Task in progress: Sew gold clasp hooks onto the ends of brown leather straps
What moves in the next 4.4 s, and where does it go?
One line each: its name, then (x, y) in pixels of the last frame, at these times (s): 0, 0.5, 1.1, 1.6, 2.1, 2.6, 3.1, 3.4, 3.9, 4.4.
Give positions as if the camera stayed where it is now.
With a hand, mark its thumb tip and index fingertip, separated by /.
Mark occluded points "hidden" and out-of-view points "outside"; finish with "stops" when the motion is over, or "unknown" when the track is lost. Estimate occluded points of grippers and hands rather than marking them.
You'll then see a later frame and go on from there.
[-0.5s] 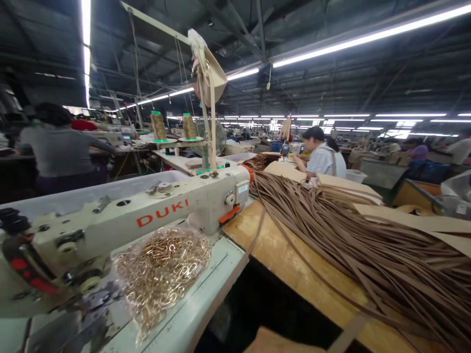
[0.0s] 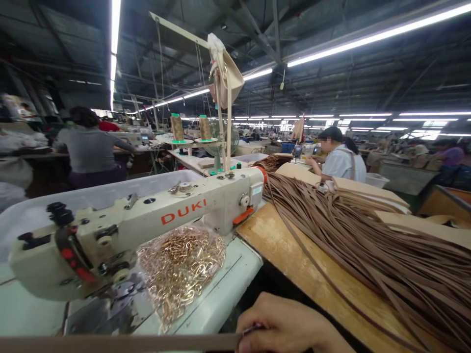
gold clasp hook: hidden hidden hidden (139, 305) (93, 351) outside outside outside outside hidden
dark red thread snips: (252, 329) outside (163, 308) (172, 273) (139, 339) outside (138, 342) outside (133, 346) (126, 311)
right hand: outside outside (178, 253)/(176, 253) (137, 296)/(149, 293) (115, 350)/outside outside outside outside outside (119, 325)/(113, 334)

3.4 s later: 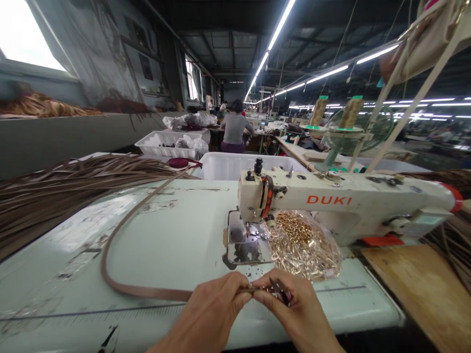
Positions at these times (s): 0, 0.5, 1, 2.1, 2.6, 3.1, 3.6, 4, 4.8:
brown leather strap: (105, 257) (109, 248) (124, 213) (156, 193) (169, 185) (168, 187) (185, 190) (191, 190) (166, 190)
gold clasp hook: (261, 288) (253, 280) hidden (249, 251) (248, 245) stops
dark red thread snips: (280, 290) (278, 279) (261, 247) hidden hidden hidden hidden hidden hidden
left hand: (244, 293)/(247, 295) (248, 279)/(253, 287) (242, 249)/(243, 253) (243, 240)/(248, 240) (243, 235)/(248, 235) (246, 235)/(251, 235) (241, 235)/(247, 233) (239, 235)/(249, 233) (243, 236)/(248, 236)
right hand: (256, 292)/(254, 292) (256, 280)/(253, 285) (257, 252)/(254, 255) (259, 245)/(250, 244) (263, 248)/(253, 245) (261, 248)/(252, 243) (260, 244)/(255, 243) (262, 246)/(258, 246) (267, 245)/(254, 241)

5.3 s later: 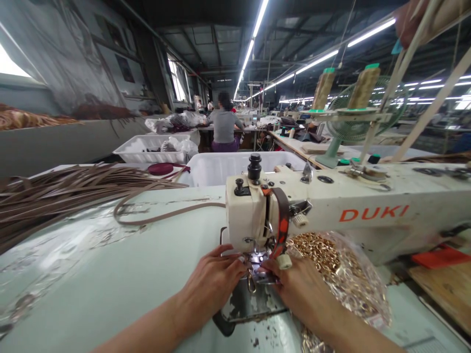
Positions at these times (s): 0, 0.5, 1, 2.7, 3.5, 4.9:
brown leather strap: (116, 217) (110, 217) (99, 216) (31, 282) (49, 263) outside
left hand: (245, 269)/(248, 273) (238, 252)/(246, 252) (242, 256)/(249, 256) (243, 265)/(246, 261) (240, 262)/(248, 255) (237, 306)/(240, 306)
right hand: (281, 275)/(269, 277) (270, 268)/(260, 262) (270, 289)/(257, 267) unknown

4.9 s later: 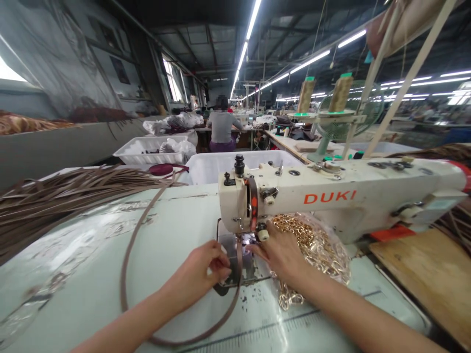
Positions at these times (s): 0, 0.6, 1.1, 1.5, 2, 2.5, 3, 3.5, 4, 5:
brown leather strap: (125, 304) (164, 312) (248, 297) (249, 299) (248, 290) (248, 290) (251, 296) (252, 309) (251, 304) (250, 301)
left hand: (228, 272)/(231, 272) (248, 289)/(248, 258) (249, 321)/(247, 262) (246, 314)/(250, 264) (226, 285)/(248, 270) (244, 318)/(252, 268) (250, 325)/(248, 267) (247, 322)/(253, 269) (248, 324)/(251, 268) (261, 344)/(247, 266)
right hand: (250, 243)/(254, 237) (257, 258)/(245, 255) (256, 263)/(246, 262) (256, 267)/(250, 268) (258, 265)/(256, 266) (270, 243)/(264, 232) (284, 252)/(272, 244) (284, 293)/(275, 288) (282, 294)/(272, 287) (301, 304)/(270, 288)

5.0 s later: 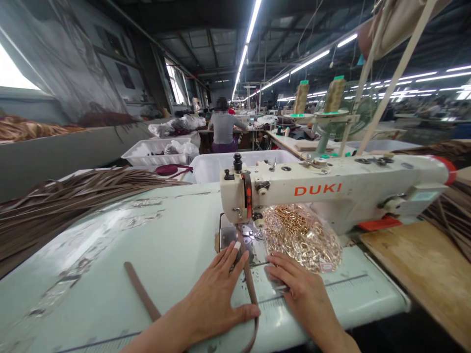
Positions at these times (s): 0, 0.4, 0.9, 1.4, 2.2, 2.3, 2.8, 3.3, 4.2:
brown leather strap: (249, 282) (250, 281) (249, 277) (249, 277) (250, 280) (249, 280) (249, 277) (247, 270) (240, 235)
left hand: (258, 315)/(247, 254) (257, 312)/(248, 254) (256, 313)/(247, 254) (254, 310)/(248, 254) (256, 311)/(248, 254) (257, 312)/(248, 253) (255, 313)/(246, 255) (255, 314)/(246, 256) (242, 244)/(242, 238)

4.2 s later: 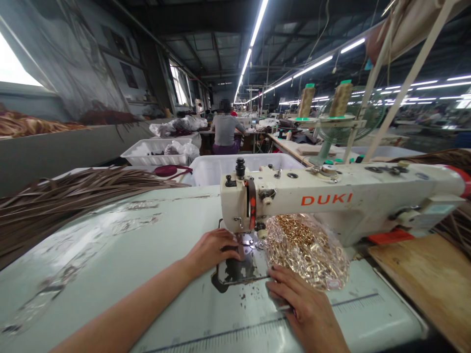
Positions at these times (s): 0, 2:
brown leather strap: (240, 245) (197, 224)
left hand: (243, 256)/(242, 248) (224, 262)/(235, 248)

